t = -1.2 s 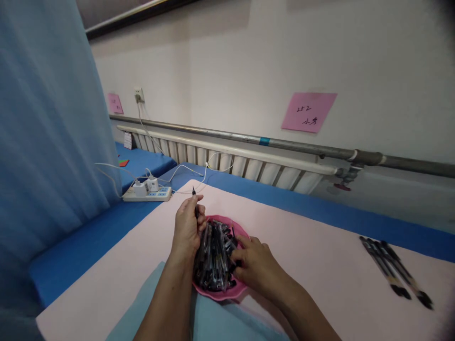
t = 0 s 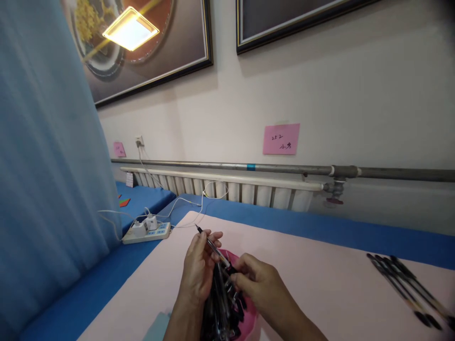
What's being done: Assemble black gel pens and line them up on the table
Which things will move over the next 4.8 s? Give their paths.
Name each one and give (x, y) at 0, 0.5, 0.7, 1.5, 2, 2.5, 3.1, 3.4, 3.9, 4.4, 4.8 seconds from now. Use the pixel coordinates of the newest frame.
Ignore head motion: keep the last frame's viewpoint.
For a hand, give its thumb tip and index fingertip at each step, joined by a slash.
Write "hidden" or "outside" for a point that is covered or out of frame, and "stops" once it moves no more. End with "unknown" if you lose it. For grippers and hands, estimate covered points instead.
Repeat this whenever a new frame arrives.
black gel pen: (215, 249) (215, 247) (216, 246) (220, 245) (221, 246) (220, 246) (220, 247) (220, 247) (221, 248) (220, 248) (199, 247)
small black pen end plug: (232, 270) (234, 266) (235, 264) (239, 260) hidden hidden (238, 262) (237, 263) (238, 265) (234, 266) hidden
left hand: (208, 231)/(209, 231) (209, 231)/(210, 232) (209, 231)/(210, 232) (220, 234)/(221, 240) (223, 237)/(225, 244) (222, 236)/(222, 243) (221, 236)/(222, 244) (222, 237)/(222, 244) (224, 238)/(223, 245) (224, 240)/(224, 247) (205, 232)/(202, 234)
right hand: (235, 276)/(236, 275) (235, 269)/(235, 272) (235, 267)/(236, 270) (238, 260)/(234, 266) (240, 256)/(241, 274) (238, 258)/(237, 270) (238, 263)/(235, 269) (235, 265)/(234, 268) (235, 266)/(235, 271) (232, 268)/(238, 277) (252, 259)/(249, 263)

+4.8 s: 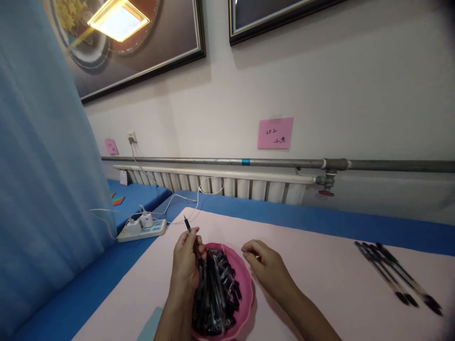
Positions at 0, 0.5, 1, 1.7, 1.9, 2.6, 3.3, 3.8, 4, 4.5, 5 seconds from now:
black gel pen: (194, 242) (202, 242) (202, 244) (190, 244) (191, 243) (192, 244) (190, 242) (191, 240) (193, 241) (199, 243) (263, 284)
clear pen cap with black clip: hidden hidden hidden hidden hidden hidden hidden hidden hidden (222, 246) (297, 275)
left hand: (200, 227)/(198, 229) (208, 230)/(207, 232) (207, 230)/(207, 232) (197, 229)/(195, 230) (197, 229)/(195, 230) (199, 230)/(197, 230) (195, 228)/(194, 230) (196, 228)/(197, 229) (198, 229)/(198, 232) (203, 228)/(207, 233) (273, 276)/(280, 283)
right hand: (247, 251)/(244, 256) (241, 282)/(231, 272) (241, 274)/(229, 269) (244, 292)/(239, 289) (246, 292)/(241, 291) (224, 284)/(210, 271) (235, 261)/(226, 265) (220, 260)/(219, 253) (220, 261)/(219, 253) (224, 248)/(218, 246) (306, 277)/(294, 267)

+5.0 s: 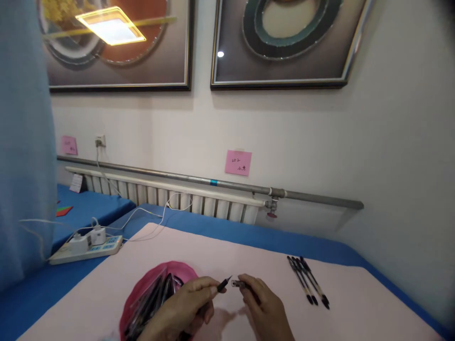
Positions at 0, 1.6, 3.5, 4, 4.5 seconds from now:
black gel pen: (210, 295) (212, 305) (327, 289) (306, 266) (306, 266)
clear pen cap with black clip: (239, 284) (226, 294) hidden hidden hidden
left hand: (219, 285)/(225, 292) (222, 300)/(226, 301) unknown
right hand: (245, 285)/(238, 278) (239, 292)/(224, 281) (337, 291)/(328, 294) unknown

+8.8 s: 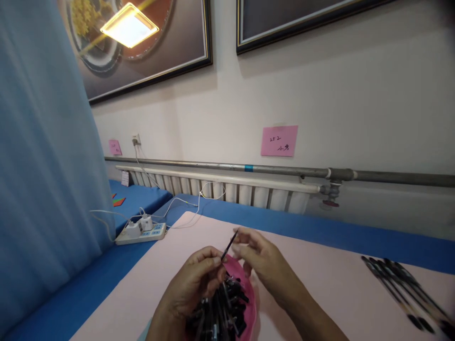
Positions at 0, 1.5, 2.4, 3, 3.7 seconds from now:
clear pen barrel: (212, 278) (205, 266) (220, 273) (221, 273) (225, 271)
black ink refill: (225, 253) (208, 259) (223, 267) (223, 269) hidden
left hand: (223, 258)/(224, 263) (213, 246)/(216, 250) (228, 255)/(232, 260) (229, 259)/(232, 260) (235, 255)/(234, 265)
right hand: (236, 244)/(233, 235) (240, 316)/(232, 314) (242, 236)/(241, 231) (234, 241)/(235, 233) (235, 241)/(233, 238)

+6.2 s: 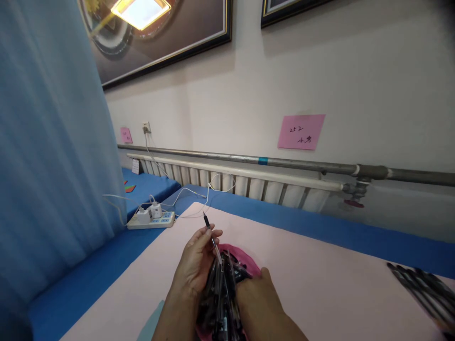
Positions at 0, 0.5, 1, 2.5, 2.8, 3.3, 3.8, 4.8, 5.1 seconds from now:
clear pen barrel: (215, 246) (218, 236) (217, 236) (217, 236) (218, 236) (218, 237) (218, 237) (204, 241) (206, 242)

